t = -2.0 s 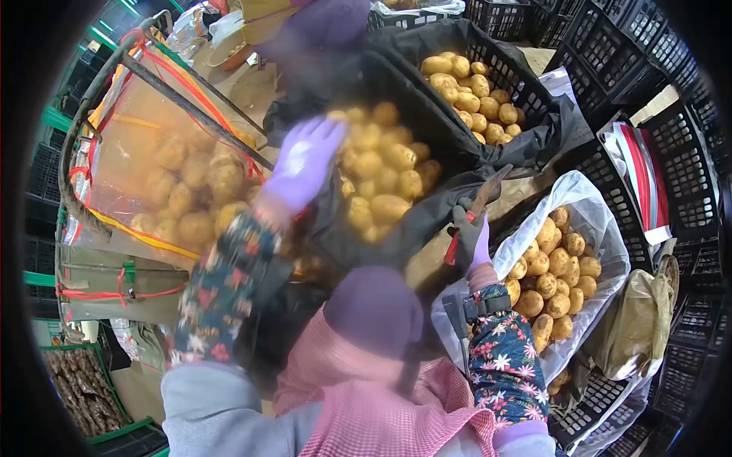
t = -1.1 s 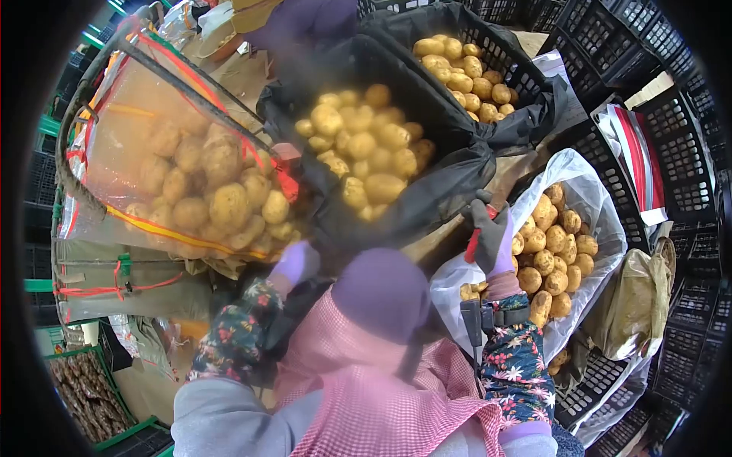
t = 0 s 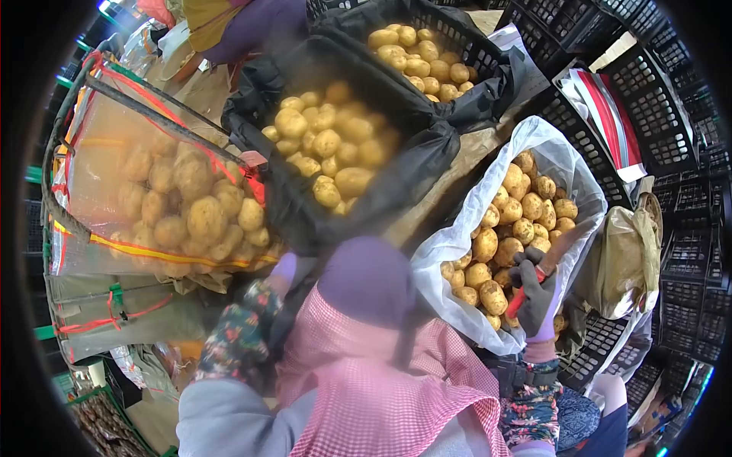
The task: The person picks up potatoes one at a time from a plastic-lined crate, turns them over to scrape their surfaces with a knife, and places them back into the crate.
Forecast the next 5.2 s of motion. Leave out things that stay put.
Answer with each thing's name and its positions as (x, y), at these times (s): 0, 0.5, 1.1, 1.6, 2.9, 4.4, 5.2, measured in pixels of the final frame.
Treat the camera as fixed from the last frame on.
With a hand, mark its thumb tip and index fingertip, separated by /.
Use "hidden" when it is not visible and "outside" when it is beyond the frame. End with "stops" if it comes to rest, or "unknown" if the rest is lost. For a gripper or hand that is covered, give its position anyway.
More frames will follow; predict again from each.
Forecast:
red-handled knife: (543, 267) (554, 294) (576, 305) (602, 320) (535, 282) (553, 272) hidden
oval yellow potato: hidden hidden hidden hidden (508, 282) (531, 278) (496, 192)
left hand: (315, 253)/(309, 256) (350, 204)/(337, 182) (355, 213)/(351, 221) (490, 225)/(501, 211) (519, 276)/(521, 268) (533, 291)/(547, 261) (492, 252)/(499, 229)
right hand: (529, 261)/(529, 250) (536, 290)/(537, 276) (561, 299)/(563, 287) (593, 312)/(591, 297) (535, 301)/(533, 303) (551, 294)/(545, 292) (567, 299)/(563, 280)

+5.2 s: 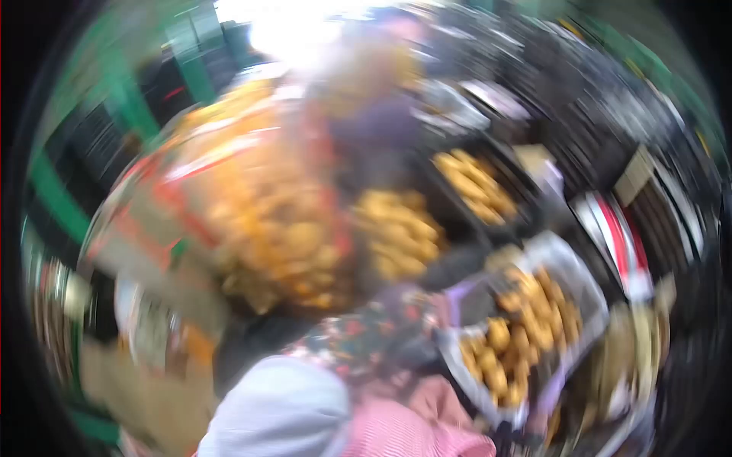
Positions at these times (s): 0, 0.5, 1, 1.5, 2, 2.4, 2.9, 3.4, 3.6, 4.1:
red-handled knife: hidden hidden (586, 355) (581, 355) (575, 350) (563, 343) (533, 349) (541, 343) (544, 344) (530, 352)
oval yellow potato: (501, 263) (87, 177) hidden hidden hidden hidden hidden hidden hidden hidden
large oblong yellow potato: hidden hidden hidden hidden (520, 330) (527, 344) stops
left hand: (495, 305)/(501, 289) (85, 176)/(80, 183) (499, 334)/(514, 325) (489, 344)/(506, 339) (529, 308)/(524, 320) (531, 355)/(535, 338) (524, 331)/(528, 339) (523, 338)/(524, 338) (523, 328)/(527, 337) (524, 333)/(532, 347)
right hand: (555, 360)/(553, 349) (558, 353)/(553, 341) (575, 359)/(568, 357) (573, 359)/(567, 357) (566, 356)/(560, 357) (558, 349)/(545, 348) (528, 361)/(530, 364) (536, 364)/(541, 359) (536, 358)/(541, 358) (519, 364)/(528, 368)

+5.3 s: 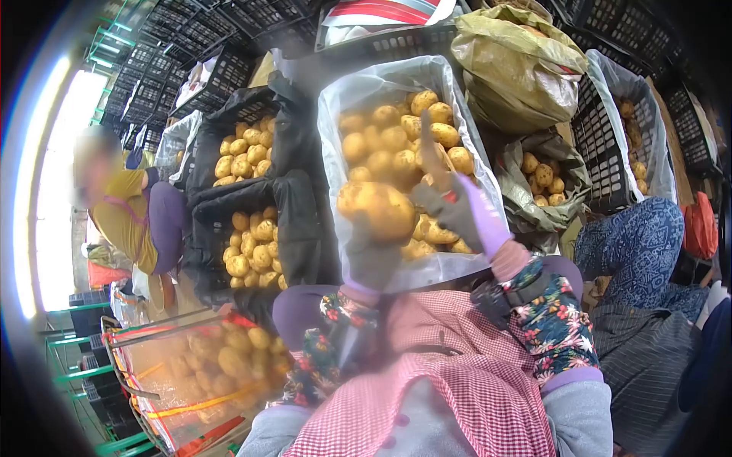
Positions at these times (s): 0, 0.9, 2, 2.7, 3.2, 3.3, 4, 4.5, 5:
red-handled knife: (436, 169) (406, 204) (412, 193) (434, 165) (425, 173) (419, 174) (400, 207) (466, 146) (478, 135)
large oblong yellow potato: (376, 209) (387, 226) (382, 207) (382, 201) (369, 201) (366, 202) (371, 228) (262, 257) hidden
left hand: (351, 215)/(379, 196) (394, 236)/(402, 221) (396, 227)/(386, 192) (363, 203)/(371, 185) (379, 227)/(369, 194) (375, 223)/(360, 188) (381, 234)/(365, 194) (257, 257)/(255, 247) (416, 227)/(421, 209)
right hand: (429, 202)/(438, 194) (403, 223)/(427, 217) (399, 217)/(426, 206) (421, 202)/(424, 194) (402, 206)/(396, 199) (401, 210)/(404, 202) (403, 229)/(432, 216) (449, 171)/(457, 165) (455, 168)/(459, 157)

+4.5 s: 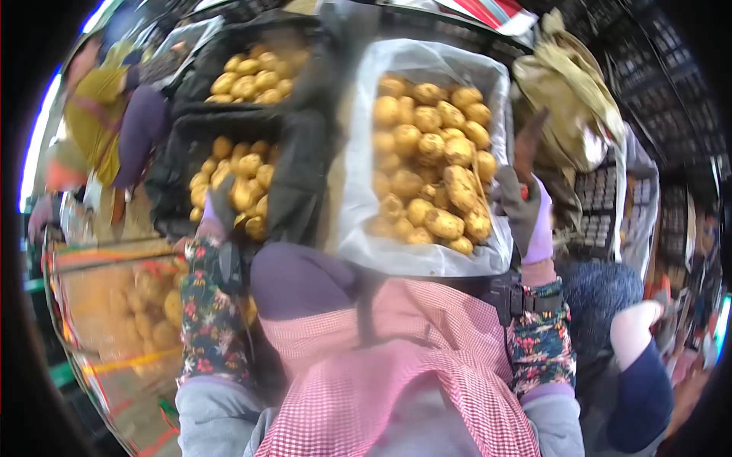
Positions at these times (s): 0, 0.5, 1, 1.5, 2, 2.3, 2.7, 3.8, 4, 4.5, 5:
red-handled knife: (524, 162) (542, 159) (518, 158) (445, 174) (444, 174) (483, 157) (536, 152) (470, 154) (451, 167) (468, 158) (460, 161)
elongated yellow potato: hidden hidden (425, 194) (417, 198) (403, 194) (287, 191) hidden hidden hidden hidden hidden
dirt-speckled yellow potato: hidden hidden hidden hidden hidden hidden hidden (432, 180) (417, 185) (415, 183) (417, 176)
left hand: (238, 192)/(237, 181) (425, 213)/(435, 198) (405, 171)/(437, 184) (441, 229)/(418, 174) (374, 172)/(411, 174) (248, 182)/(284, 163) (134, 257)/(130, 256) (437, 206)/(438, 163) (425, 211)/(421, 174) (407, 185)/(416, 175) (432, 198)/(418, 165)
right hand: (503, 177)/(505, 174) (515, 179)/(517, 170) (503, 177)/(498, 180) (453, 193)/(456, 195) (457, 196)/(466, 186) (487, 174)/(488, 175) (534, 169)/(528, 171) (464, 185)/(470, 178) (435, 206)/(449, 187) (467, 183)/(468, 184) (461, 196)/(465, 176)

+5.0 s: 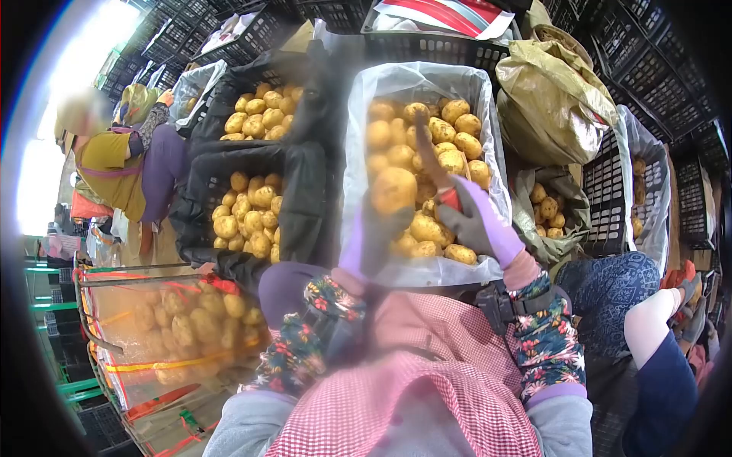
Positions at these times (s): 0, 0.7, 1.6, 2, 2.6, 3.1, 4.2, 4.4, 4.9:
red-handled knife: (436, 171) (424, 191) (416, 203) (415, 206) (411, 203) (421, 200) (417, 202) (412, 210) (426, 187)
dirt-speckled yellow potato: (393, 191) (405, 202) (408, 205) (408, 210) (392, 216) (395, 213) (391, 216) (390, 216) (380, 216)
left hand: (408, 210)/(396, 181) (419, 218)/(397, 185) (421, 225)/(402, 188) (420, 231)/(403, 196) (399, 229)/(389, 186) (401, 229)/(388, 196) (402, 227)/(391, 197) (404, 235)/(389, 197) (373, 202)/(384, 186)
right hand: (440, 205)/(444, 185) (433, 207)/(445, 203) (428, 215)/(445, 218) (428, 218)/(444, 220) (415, 233)/(441, 220) (414, 225)/(449, 220) (412, 228)/(448, 224) (410, 231)/(445, 225) (429, 211)/(439, 199)

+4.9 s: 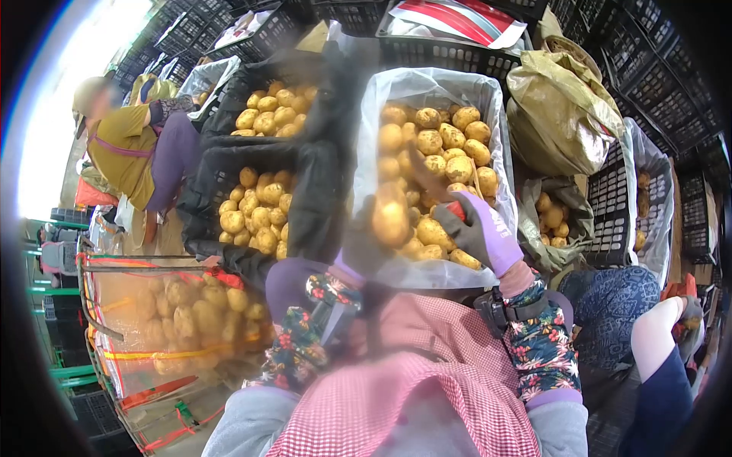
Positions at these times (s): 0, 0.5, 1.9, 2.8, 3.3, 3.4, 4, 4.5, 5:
red-handled knife: (437, 190) (413, 213) (428, 201) (427, 198) (428, 208) (425, 208) (414, 214) (410, 210) (406, 221)
dirt-speckled yellow potato: (390, 217) (400, 228) (405, 226) (406, 225) (405, 228) (403, 229) (398, 218) (396, 207) (393, 200)
left hand: (384, 202)/(395, 188) (405, 227)/(407, 200) (396, 205)/(418, 197) (415, 219)/(412, 197) (422, 236)/(411, 199) (430, 242)/(413, 197) (423, 231)/(403, 200) (415, 224)/(390, 197) (418, 214)/(381, 186)
right hand: (439, 214)/(449, 202) (427, 220)/(452, 230) (431, 216)/(456, 224) (432, 216)/(454, 225) (430, 225)/(453, 232) (431, 228)/(456, 232) (423, 226)/(449, 233) (420, 225)/(444, 236) (415, 232)/(433, 237)

